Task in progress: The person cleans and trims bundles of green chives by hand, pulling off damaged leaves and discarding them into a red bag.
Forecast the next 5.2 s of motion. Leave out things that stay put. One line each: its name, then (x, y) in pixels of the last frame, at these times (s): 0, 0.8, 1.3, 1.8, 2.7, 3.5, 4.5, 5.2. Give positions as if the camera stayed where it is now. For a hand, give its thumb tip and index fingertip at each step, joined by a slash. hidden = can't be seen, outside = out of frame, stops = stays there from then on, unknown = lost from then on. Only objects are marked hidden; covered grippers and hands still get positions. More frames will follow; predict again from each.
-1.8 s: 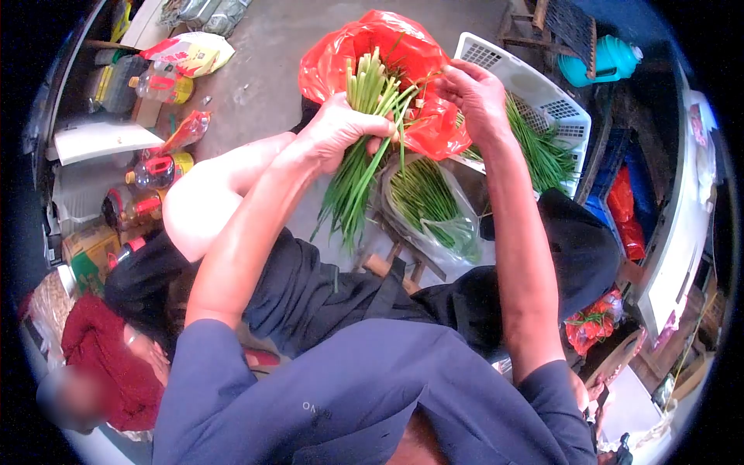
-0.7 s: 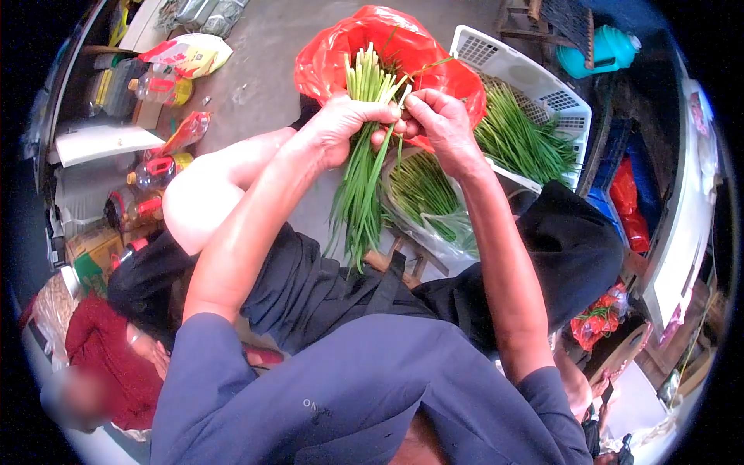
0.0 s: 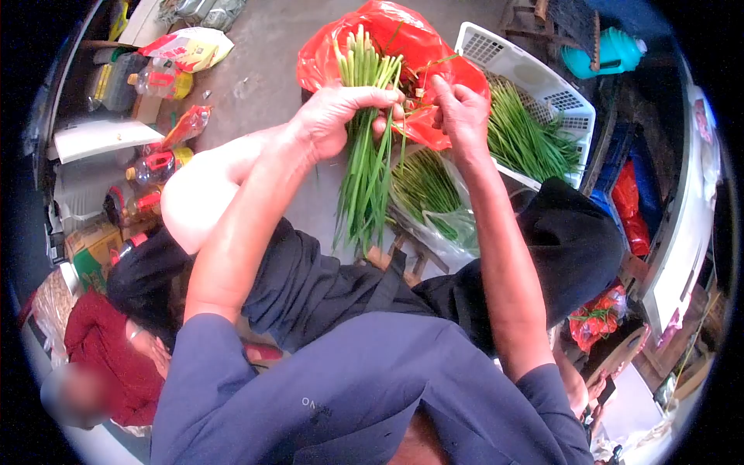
bundle of green chives: (366, 137) (335, 105) (338, 107) (345, 127) (383, 157) (362, 141) (367, 142) (369, 143)
single chive stalk: hidden hidden hidden (415, 189) (411, 171) (384, 156) hidden hidden
left hand: (392, 96)/(398, 96) (354, 57)/(366, 59) (362, 60)/(369, 63) (382, 80)/(378, 80) (425, 138)/(423, 126) (401, 123)/(396, 115) (405, 114)/(405, 105) (407, 117)/(412, 113)
right hand: (434, 82)/(432, 98) (400, 183)/(404, 178) (401, 183)/(405, 176) (424, 175)/(423, 175) (439, 125)/(432, 128) (442, 80)/(437, 85) (409, 95)/(404, 100) (426, 83)/(417, 92)

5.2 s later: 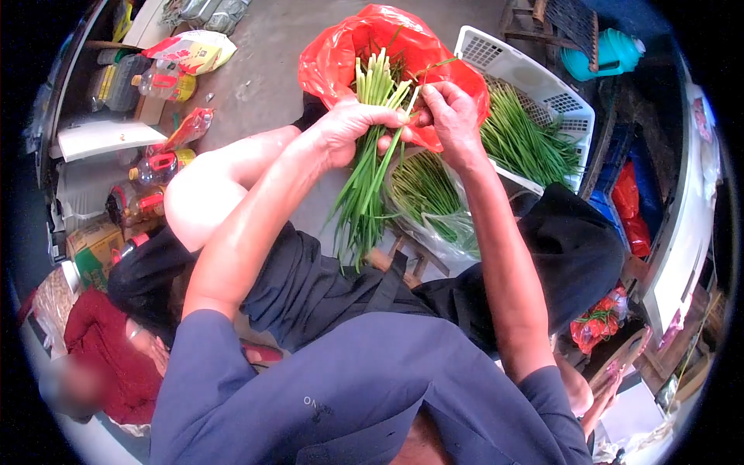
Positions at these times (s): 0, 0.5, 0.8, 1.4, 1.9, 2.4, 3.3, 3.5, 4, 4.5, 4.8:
bundle of green chives: (369, 144) (353, 128) (326, 113) (321, 99) (333, 118) (373, 158) (379, 157) (377, 157) stops
single chive stalk: hidden hidden hidden hidden (405, 192) (431, 199) (399, 190) (399, 190) (391, 189) stops
left hand: (406, 118)/(411, 115) (381, 87)/(386, 86) (343, 59)/(353, 58) (331, 48)/(342, 50) (344, 53)/(357, 52) (417, 139)/(418, 134) (421, 141)/(420, 129) (417, 141)/(414, 129) stops
right hand: (424, 86)/(416, 94) (426, 90)/(426, 103) (425, 151)/(434, 166) (401, 189)/(404, 185) (411, 184)/(417, 186) (436, 143)/(433, 151) (427, 116)/(420, 129) (421, 120)/(419, 132) (440, 107)/(426, 120) (419, 122)/(416, 139) (434, 109)/(424, 123)

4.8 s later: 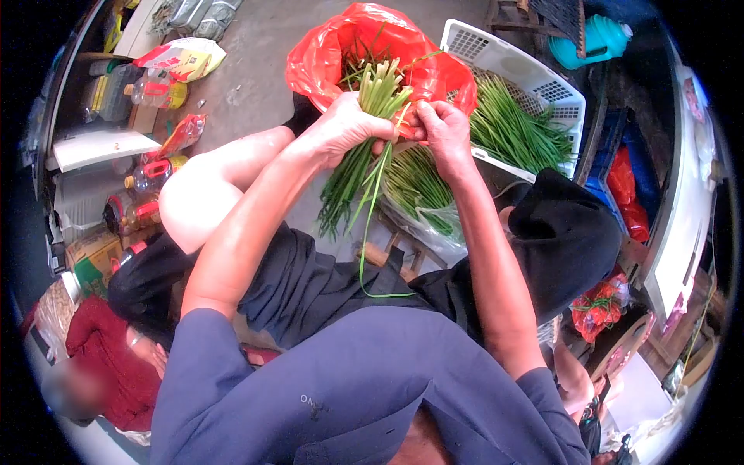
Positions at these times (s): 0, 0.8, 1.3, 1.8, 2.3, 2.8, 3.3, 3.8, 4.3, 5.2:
bundle of green chives: (363, 145) (363, 145) (359, 138) (361, 139) (362, 141) (350, 136) (353, 128) (322, 115) (318, 98) (330, 120)
left hand: (398, 134)/(396, 121) (396, 132)/(395, 118) (392, 121)/(389, 115) (393, 121)/(395, 111) (396, 120)/(392, 110) (385, 112)/(382, 102) (380, 100)/(383, 91) (335, 58)/(343, 59) (339, 58)/(343, 60) (356, 69)/(354, 69)
right hand: (420, 101)/(411, 115) (403, 107)/(400, 122) (424, 93)/(417, 100) (394, 94)/(390, 108) (402, 95)/(402, 113) (412, 87)/(406, 107) (411, 87)/(406, 86) (406, 173)/(417, 185) (407, 174)/(411, 169) (414, 173)/(417, 173)

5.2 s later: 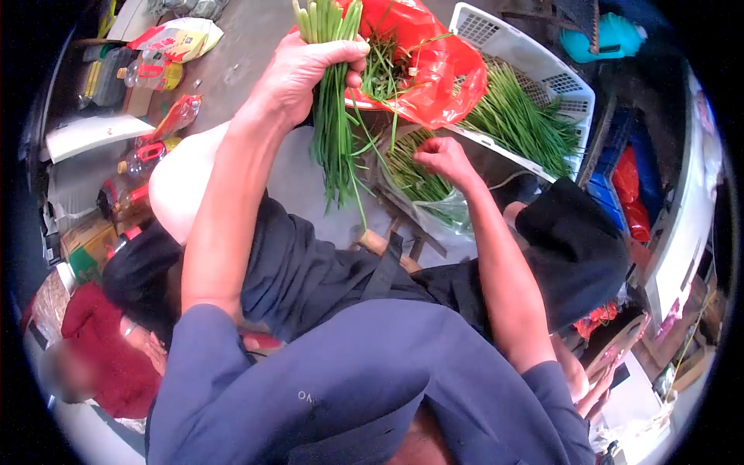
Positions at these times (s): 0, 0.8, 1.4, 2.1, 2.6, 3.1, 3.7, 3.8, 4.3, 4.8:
bundle of green chives: (332, 100) (378, 140) (371, 129) (343, 123) (325, 115) (327, 118) (344, 118) stops
single chive stalk: (409, 165) (419, 151) (400, 152) (362, 146) (349, 138) (355, 140) (363, 150) (361, 151) (361, 146) (364, 144)
left hand: (364, 46)/(361, 47) (428, 120)/(434, 104) (415, 105)/(411, 97) (380, 92)/(378, 88) (360, 84)/(359, 80) (361, 79)/(364, 77) (373, 80)/(378, 76) (372, 79)/(376, 77) (369, 78)/(371, 75) (372, 77)/(376, 73)
right hand: (418, 158)/(421, 158) (449, 93)/(433, 98) (417, 99)/(410, 103) (407, 75)/(409, 82) (433, 21)/(432, 27) (388, 44)/(385, 58) (384, 57)/(378, 68) (384, 55)/(378, 67) (378, 60)/(374, 71) (385, 54)/(381, 68)

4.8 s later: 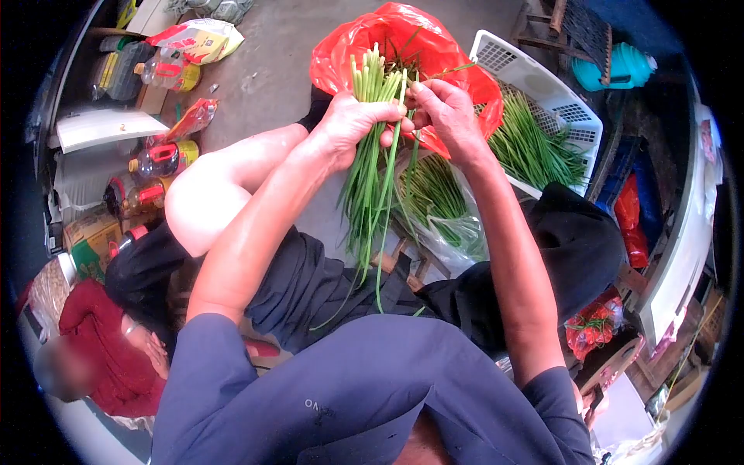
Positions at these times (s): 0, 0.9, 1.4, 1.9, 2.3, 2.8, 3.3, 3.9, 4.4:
bundle of green chives: (371, 146) (368, 148) (371, 149) (370, 150) (366, 149) (369, 141) (353, 122) (356, 112) (360, 133)
left hand: (401, 108)/(405, 103) (401, 113)/(403, 109) (402, 114)/(405, 110) (406, 116)/(408, 117) (400, 116)/(400, 117) (401, 102)/(400, 104) (375, 68)/(384, 72) (383, 69)/(384, 77) (397, 85)/(395, 86)
right hand: (415, 86)/(408, 97) (404, 96)/(397, 106) (408, 97)/(402, 107) (422, 95)/(415, 99) (446, 69)/(441, 73) (440, 90)/(445, 107) (438, 189)/(442, 194) (417, 173)/(421, 172) (436, 186)/(435, 183)

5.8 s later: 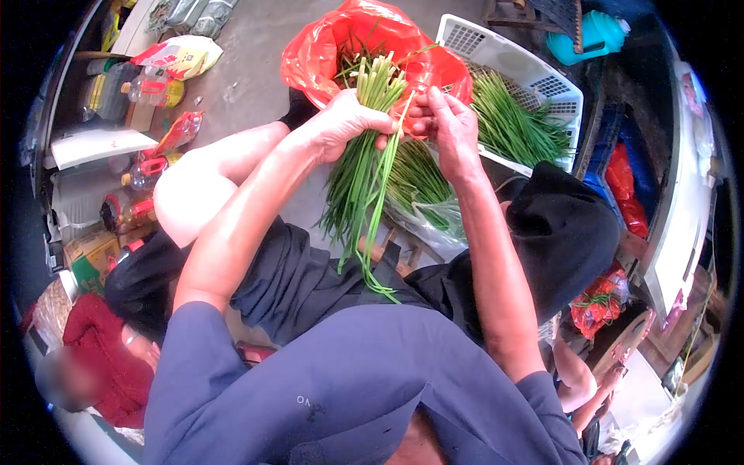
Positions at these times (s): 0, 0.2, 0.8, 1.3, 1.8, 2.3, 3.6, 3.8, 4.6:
bundle of green chives: (363, 151) (364, 152) (359, 155) (333, 114) (321, 97) (321, 102) (321, 109) (322, 106) (319, 116)
left hand: (398, 126)/(397, 117) (402, 125)/(402, 116) (398, 132)/(398, 123) (357, 77)/(361, 72) (343, 64)/(345, 64) (347, 58)/(348, 60) (346, 60)/(345, 63) stops
right hand: (433, 91)/(422, 100) (399, 104)/(399, 117) (447, 90)/(434, 106) (406, 171)/(407, 170) (388, 178)/(392, 175) (402, 172)/(404, 168) (405, 182)/(408, 180) (405, 175)/(409, 174) (423, 160)/(425, 163)

